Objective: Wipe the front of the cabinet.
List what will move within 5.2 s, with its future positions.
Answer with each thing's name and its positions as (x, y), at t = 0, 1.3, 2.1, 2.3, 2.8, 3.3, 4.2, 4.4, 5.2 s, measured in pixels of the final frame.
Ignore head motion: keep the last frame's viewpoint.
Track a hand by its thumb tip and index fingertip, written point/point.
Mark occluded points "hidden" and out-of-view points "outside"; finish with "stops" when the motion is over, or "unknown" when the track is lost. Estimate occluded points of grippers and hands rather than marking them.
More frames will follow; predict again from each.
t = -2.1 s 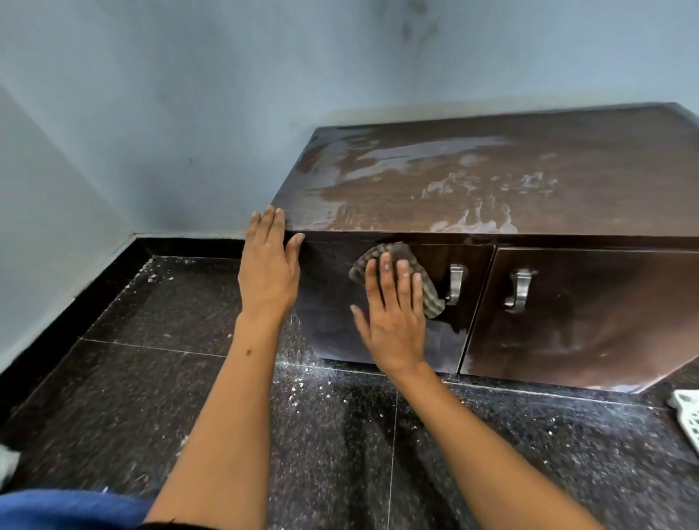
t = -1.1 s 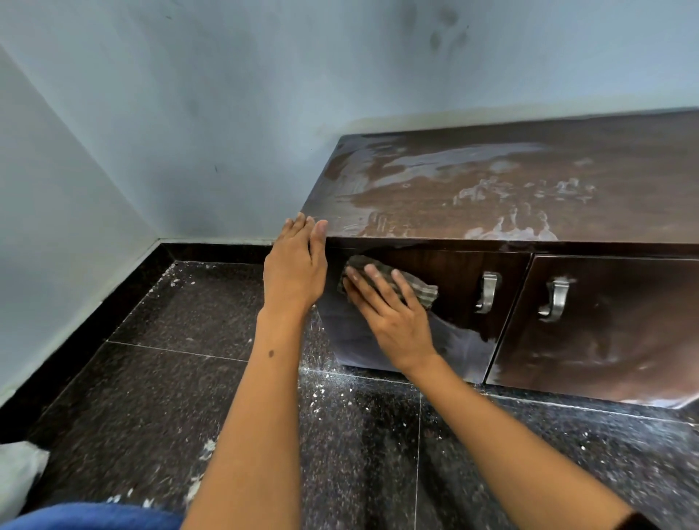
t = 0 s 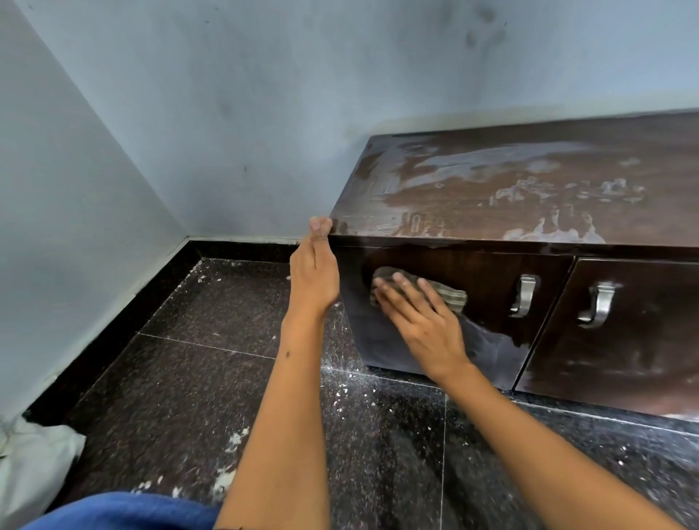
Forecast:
grey checked cleaning cloth: (418, 290) (377, 290) (421, 291) (397, 302) (394, 308) (381, 318) (389, 311) (391, 331) (408, 321)
left hand: (312, 220)/(332, 218) (301, 214)/(333, 221) (386, 243)/(369, 200) (384, 248)/(371, 199) (388, 254)/(372, 199) stops
right hand: (402, 306)/(380, 281) (344, 309)/(323, 280) (398, 301)/(382, 281) (373, 327)/(348, 305) (372, 331)/(348, 307) (354, 340)/(333, 316) (372, 328)/(358, 308) (372, 352)/(353, 332) (398, 333)/(379, 319)

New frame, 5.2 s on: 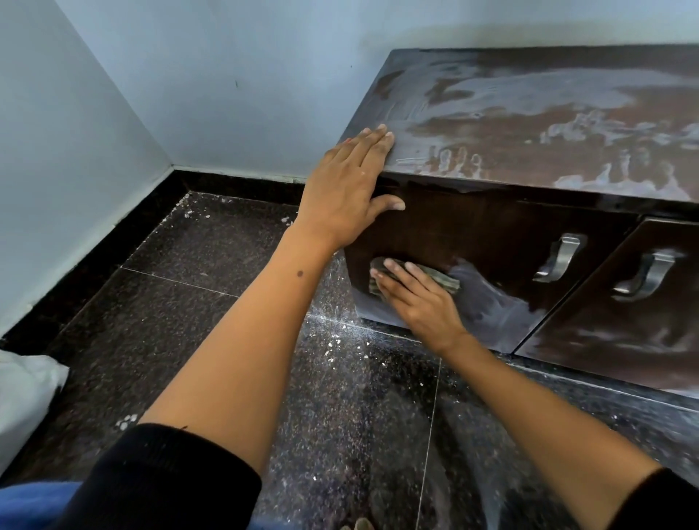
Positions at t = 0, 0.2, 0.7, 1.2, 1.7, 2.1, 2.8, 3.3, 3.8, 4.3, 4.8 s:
grey checked cleaning cloth: (415, 278) (394, 270) (385, 270) (390, 286) (393, 297) (401, 312) (408, 308) (474, 304) (480, 309) (483, 303) (470, 273)
left hand: (406, 199)/(387, 129) (407, 199)/(388, 127) (404, 220)/(385, 128) (403, 220)/(385, 127) (403, 219)/(386, 128) (404, 221)/(386, 129) (403, 221)/(387, 128) (444, 227)/(444, 120) (446, 222)/(451, 127) (446, 220)/(450, 128) (457, 219)/(456, 124)
right hand: (403, 290)/(383, 272) (374, 287)/(357, 271) (362, 287)/(348, 267) (366, 307)/(350, 285) (374, 318)/(359, 296) (385, 337)/(367, 313) (399, 338)/(376, 317) (465, 322)/(445, 302) (477, 330)/(444, 308) (487, 329)/(468, 295) (470, 301)/(474, 262)

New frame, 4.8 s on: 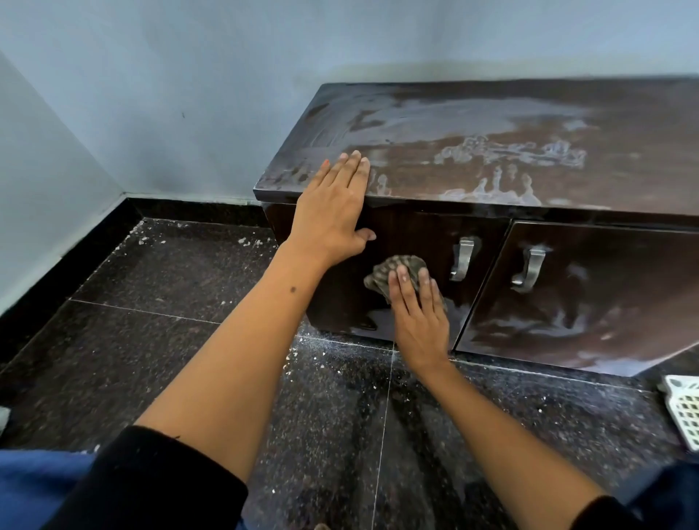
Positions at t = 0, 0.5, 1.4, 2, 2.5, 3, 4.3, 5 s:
grey checked cleaning cloth: (399, 278) (412, 284) (427, 331) (415, 337) (435, 343) (426, 338) (381, 342) (340, 334)
left hand: (376, 230)/(365, 149) (408, 234)/(402, 154) (408, 235)/(401, 154) (408, 235)/(401, 154) (408, 234)/(401, 155) (408, 234)/(401, 155) (409, 234)/(401, 154) (389, 237)/(367, 149)
right hand: (403, 303)/(399, 267) (383, 306)/(420, 274) (442, 330)/(439, 330) (427, 336)/(413, 327) (447, 344)/(436, 340) (432, 338)/(424, 329) (385, 342)/(374, 333) (352, 331)/(342, 328)

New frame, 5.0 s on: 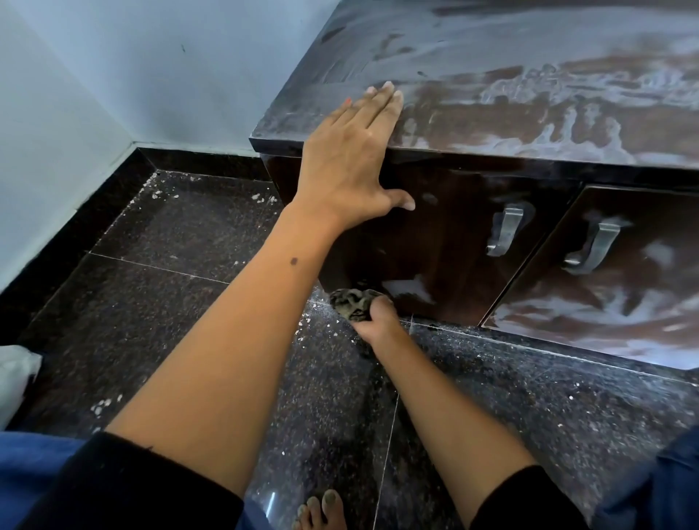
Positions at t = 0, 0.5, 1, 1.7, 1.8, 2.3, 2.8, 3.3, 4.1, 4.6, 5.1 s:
grey checked cleaning cloth: (355, 304) (419, 287) (386, 288) (394, 235) (379, 245) (451, 204) (443, 234) (358, 211) (448, 265) (491, 274) (538, 285)
left hand: (416, 201)/(394, 83) (417, 200)/(395, 79) (415, 202)/(395, 81) (434, 175)/(398, 74) (435, 175)/(397, 77) (447, 153)/(396, 78) (370, 123)/(351, 88) (298, 109)/(284, 72) (522, 133)/(489, 75) (528, 143)/(484, 81) (535, 144)/(486, 78)
right hand: (368, 302)/(357, 298) (436, 287)/(432, 280) (407, 283)/(409, 284) (390, 260)/(376, 222) (367, 266)/(341, 237) (433, 241)/(459, 189) (437, 268)/(441, 215) (311, 237)/(299, 203) (429, 301)/(443, 258) (452, 287)/(523, 257) (552, 279)/(592, 251)

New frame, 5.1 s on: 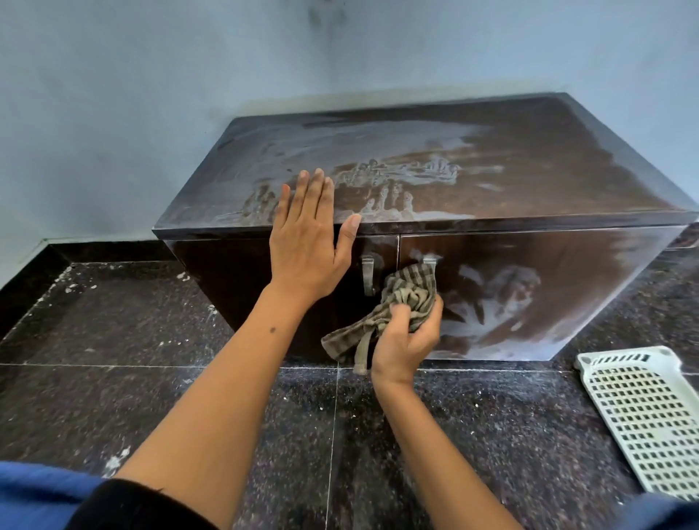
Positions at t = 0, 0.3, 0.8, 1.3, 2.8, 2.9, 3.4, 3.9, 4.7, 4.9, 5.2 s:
grey checked cleaning cloth: (391, 309) (387, 291) (376, 282) (368, 253) (402, 249) (397, 271) (493, 284) (499, 287) (463, 255) (527, 272) (535, 287)
left hand: (355, 214)/(323, 174) (367, 237)/(328, 181) (360, 232)/(330, 183) (335, 227)/(333, 186) (367, 233)/(331, 185) (375, 233)/(330, 187) (435, 236)/(403, 185) stops
right hand: (400, 304)/(417, 279) (384, 289)/(385, 262) (374, 283)/(377, 258) (370, 268)/(370, 252) (404, 285)/(401, 247) (405, 306)/(396, 271) (488, 282)/(533, 268) (490, 293)/(525, 270) (441, 279)/(466, 240) (506, 298)/(537, 256) (517, 298)/(564, 273)

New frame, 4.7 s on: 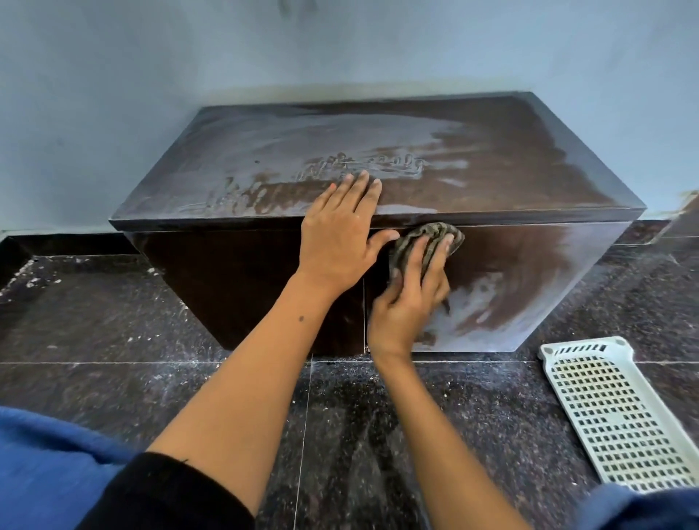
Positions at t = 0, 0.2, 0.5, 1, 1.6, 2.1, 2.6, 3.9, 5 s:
grey checked cleaning cloth: (426, 248) (488, 265) (496, 280) (490, 285) (452, 309) (395, 316) (400, 317) (571, 249) (513, 300)
left hand: (397, 224)/(373, 174) (396, 225)/(372, 176) (396, 225)/(372, 175) (395, 225)/(372, 176) (395, 227)/(371, 179) (394, 226)/(371, 177) (394, 226)/(371, 178) (418, 226)/(398, 171) (417, 227)/(398, 176)
right hand: (406, 272)/(428, 233) (469, 290)/(497, 250) (480, 290)/(523, 267) (480, 290)/(525, 270) (446, 301)/(485, 304) (406, 310)/(413, 313) (397, 309)/(428, 307) (557, 258)/(610, 237) (540, 283)/(575, 291)

